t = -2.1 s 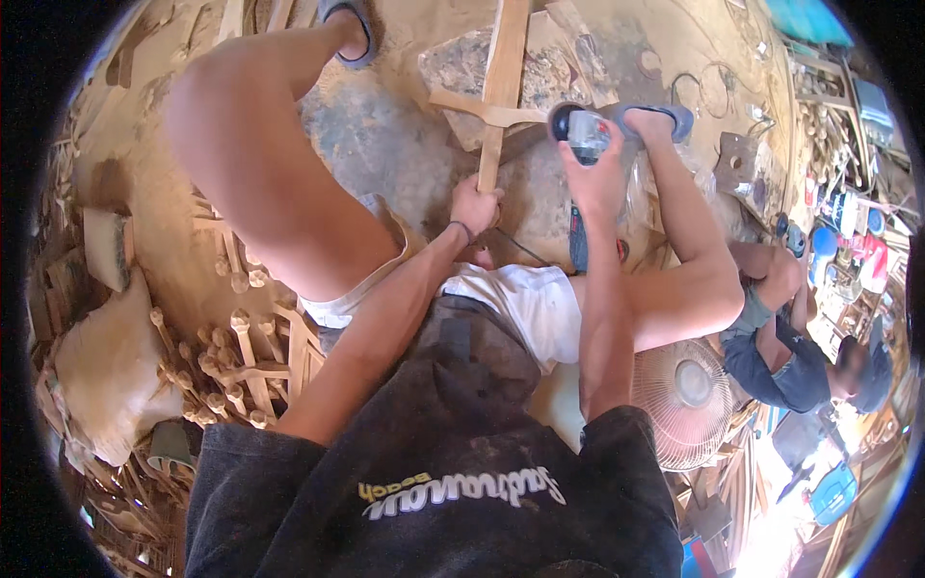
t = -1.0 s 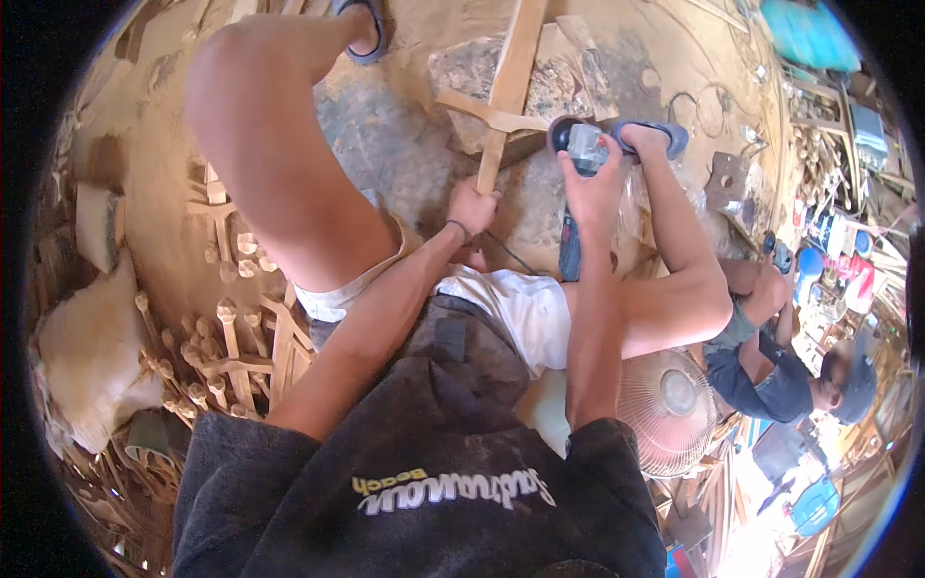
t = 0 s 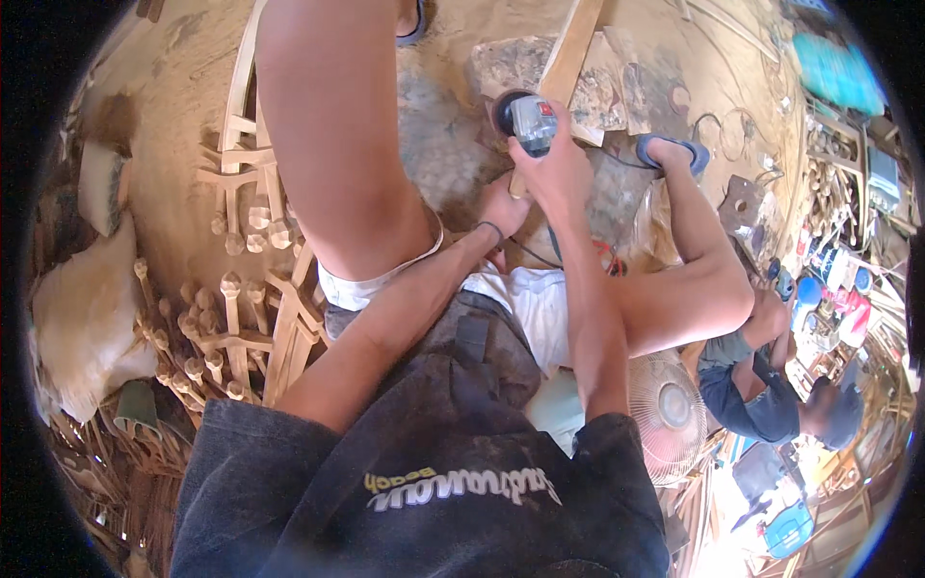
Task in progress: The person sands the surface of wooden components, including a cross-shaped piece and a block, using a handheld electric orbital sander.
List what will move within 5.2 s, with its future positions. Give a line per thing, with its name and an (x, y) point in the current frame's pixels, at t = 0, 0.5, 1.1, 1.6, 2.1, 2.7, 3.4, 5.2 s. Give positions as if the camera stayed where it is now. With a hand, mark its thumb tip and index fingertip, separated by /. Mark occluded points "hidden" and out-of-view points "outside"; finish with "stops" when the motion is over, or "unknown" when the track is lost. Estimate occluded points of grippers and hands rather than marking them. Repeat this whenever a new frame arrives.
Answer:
wooden sword with crossguard: (559, 75) (552, 87) (523, 108) (518, 89) (516, 98) (517, 106) (516, 99) (500, 102)
blue and silver electric sander: (533, 130) (626, 169) (721, 164) (643, 138) (625, 133) (618, 146) (640, 118) (613, 136)
left hand: (531, 194)/(525, 177) (531, 198)/(521, 189) (494, 255)/(490, 258) (496, 234)/(490, 240) (482, 247)/(481, 250) (477, 244)/(479, 250) (476, 240)/(475, 243) (480, 238)/(480, 250)
right hand: (513, 142)/(553, 105) (606, 166)/(651, 158) (697, 154)/(738, 146) (623, 162)/(657, 116) (605, 159)/(644, 113) (601, 172)/(639, 127) (622, 141)/(663, 109) (597, 169)/(640, 124)

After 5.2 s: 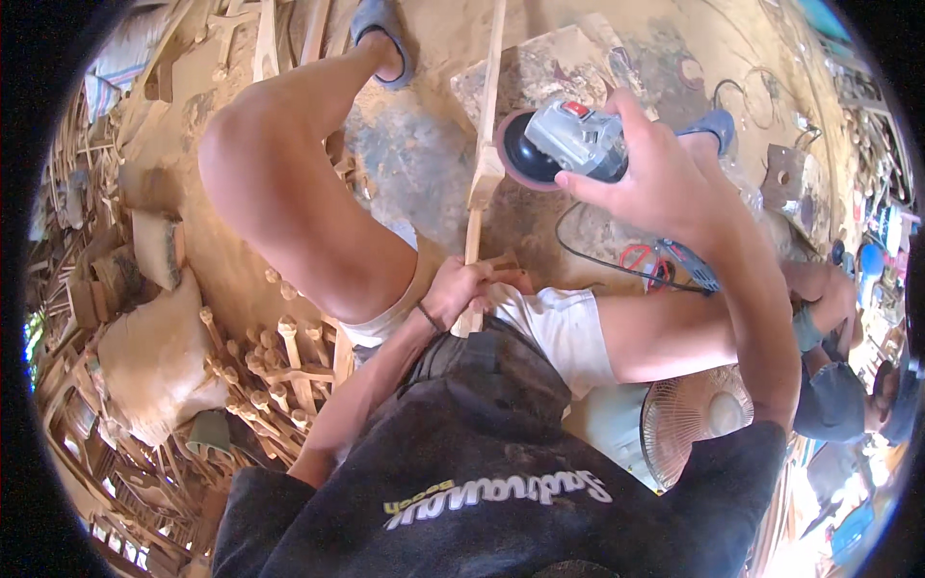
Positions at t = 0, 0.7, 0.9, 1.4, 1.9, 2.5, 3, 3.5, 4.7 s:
wooden sword with crossguard: (487, 130) (492, 116) (485, 119) hidden hidden (659, 2) outside outside outside
blue and silver electric sander: (581, 144) (610, 107) (693, 84) (819, 73) (787, 54) (686, 9) outside outside outside
left hand: (494, 267)/(495, 280) (491, 292)/(492, 272) (485, 332)/(463, 239) unknown
right hand: (568, 185)/(610, 122) (591, 141)/(651, 88) (659, 97)/(729, 81) (784, 46)/(850, 95) unknown

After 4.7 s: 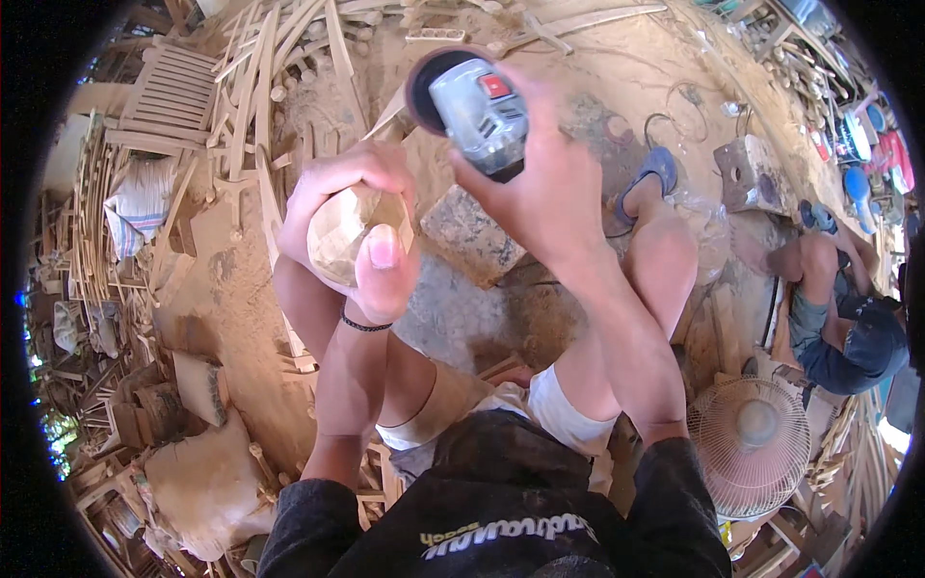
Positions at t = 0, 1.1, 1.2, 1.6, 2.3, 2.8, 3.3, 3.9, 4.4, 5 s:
wooden sword with crossguard: (356, 224) (315, 124) (317, 123) (348, 135) (358, 131) (364, 128) (364, 134) (375, 131) (383, 124) (378, 122)
blue and silver electric sander: (480, 118) (564, 92) (549, 97) (486, 123) (468, 124) (473, 121) (454, 123) (463, 116) (489, 110) (513, 106)
left hand: (383, 244)/(385, 168) (256, 216)/(229, 122) (286, 197)/(220, 127) (345, 170)/(297, 165) (361, 175)/(317, 164) (359, 175)/(317, 161) (357, 178)/(314, 163) (348, 174)/(307, 164) (344, 160)/(304, 157) (332, 162)/(290, 157)
right hand: (464, 157)/(510, 71) (515, 106)/(587, 50) (505, 112)/(573, 50) (459, 154)/(513, 81) (450, 161)/(495, 91) (447, 152)/(500, 82) (432, 158)/(486, 86) (445, 158)/(495, 88) (462, 142)/(516, 78) (479, 129)/(540, 75)

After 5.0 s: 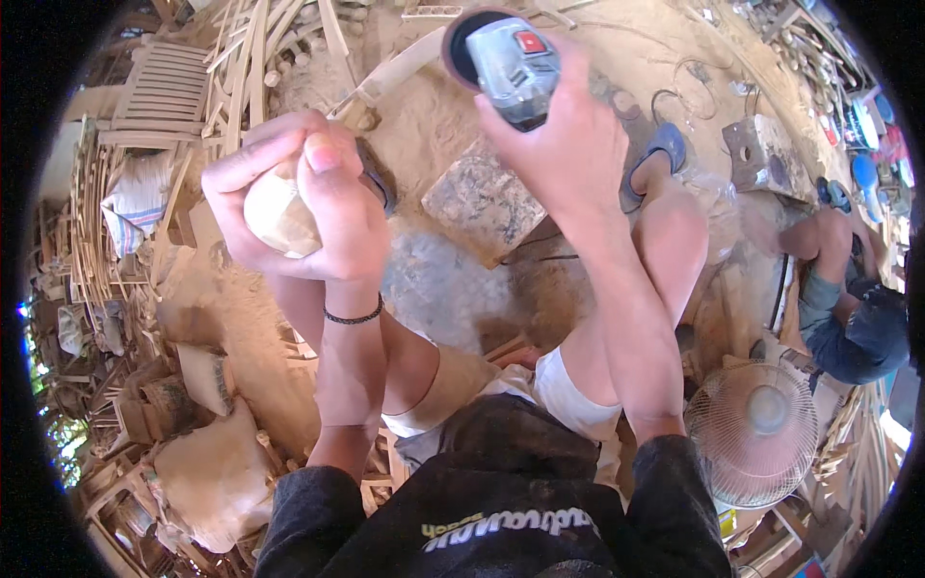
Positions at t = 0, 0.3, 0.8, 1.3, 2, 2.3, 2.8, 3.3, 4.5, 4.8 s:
wooden sword with crossguard: (364, 92) (358, 93) (330, 100) (352, 94) (393, 94) (399, 90) (406, 86) (406, 58) (376, 83) (398, 88)
blue and silver electric sander: (516, 75) (510, 73) (521, 75) (435, 101) (437, 96) (438, 98) (449, 86) (487, 107) (429, 101) (436, 93)
left hand: (314, 139)/(269, 138) (314, 148)/(272, 147) (242, 184)/(205, 127) (268, 183)/(228, 135) (364, 207)/(281, 125) (370, 213)/(287, 131) (390, 217)/(295, 129) (333, 181)/(235, 125) (287, 202)/(262, 122) (363, 199)/(308, 117)
right hand: (479, 100)/(545, 43) (473, 99)/(541, 41) (484, 103)/(557, 43) (423, 147)/(481, 66) (427, 149)/(489, 63) (432, 155)/(487, 70) (431, 133)/(499, 56) (468, 156)/(534, 79) (418, 157)/(478, 70) (422, 147)/(482, 64)

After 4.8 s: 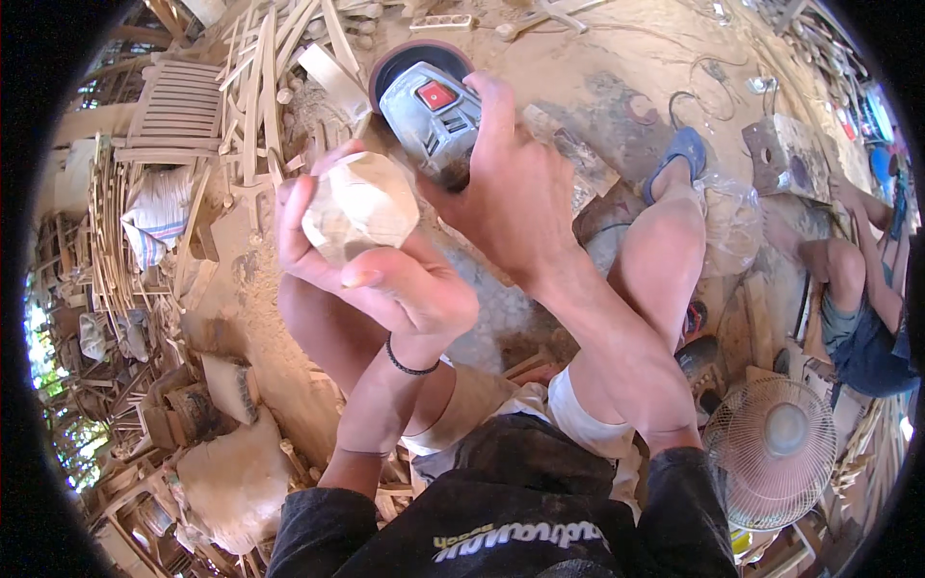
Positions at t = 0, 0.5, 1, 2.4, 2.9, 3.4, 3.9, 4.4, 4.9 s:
wooden sword with crossguard: (376, 136) (375, 125) (377, 137) (483, 220) (477, 226) (455, 207) (341, 214) (352, 235) (353, 234)
blue and silver electric sander: (434, 121) (452, 139) (438, 130) (517, 281) (602, 246) (638, 219) (587, 232) (499, 248) (516, 251)
left hand: (344, 269)/(292, 169) (319, 275)/(275, 181) (350, 282)/(286, 195) (550, 339)/(523, 325) (499, 294)/(467, 289) (444, 155)/(439, 158) (279, 180)/(251, 187) (274, 223)/(248, 240) (274, 221)/(243, 241)
right hand: (424, 178)/(479, 87) (446, 188)/(499, 102) (432, 182)/(482, 96) (518, 303)/(530, 253) (581, 258)/(621, 221) (602, 222)/(664, 197) (554, 240)/(612, 212) (478, 270)/(526, 232) (497, 269)/(544, 236)

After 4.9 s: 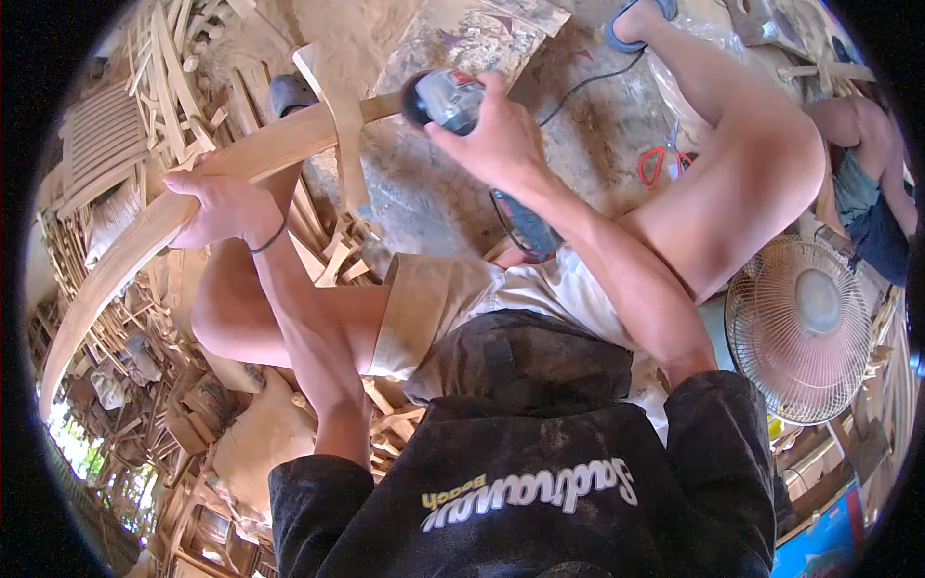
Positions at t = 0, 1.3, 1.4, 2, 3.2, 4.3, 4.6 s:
wooden sword with crossguard: (263, 150) (267, 144) (267, 144) (254, 150) (262, 142) (253, 96) (256, 117)
blue and silver electric sander: (454, 107) (442, 96) (443, 97) (467, 77) (496, 94) (542, 88) outside
left hand: (173, 174)/(155, 211) (173, 167)/(183, 170) (172, 168)/(182, 170) (132, 216)/(126, 202) (108, 216)/(132, 190) (105, 92)/(116, 81) unknown
right hand: (434, 131)/(485, 84) (419, 124)/(477, 72) (422, 125)/(479, 73) (441, 106)/(505, 57) (468, 115)/(526, 83) (500, 82)/(544, 49) (592, 39)/outside

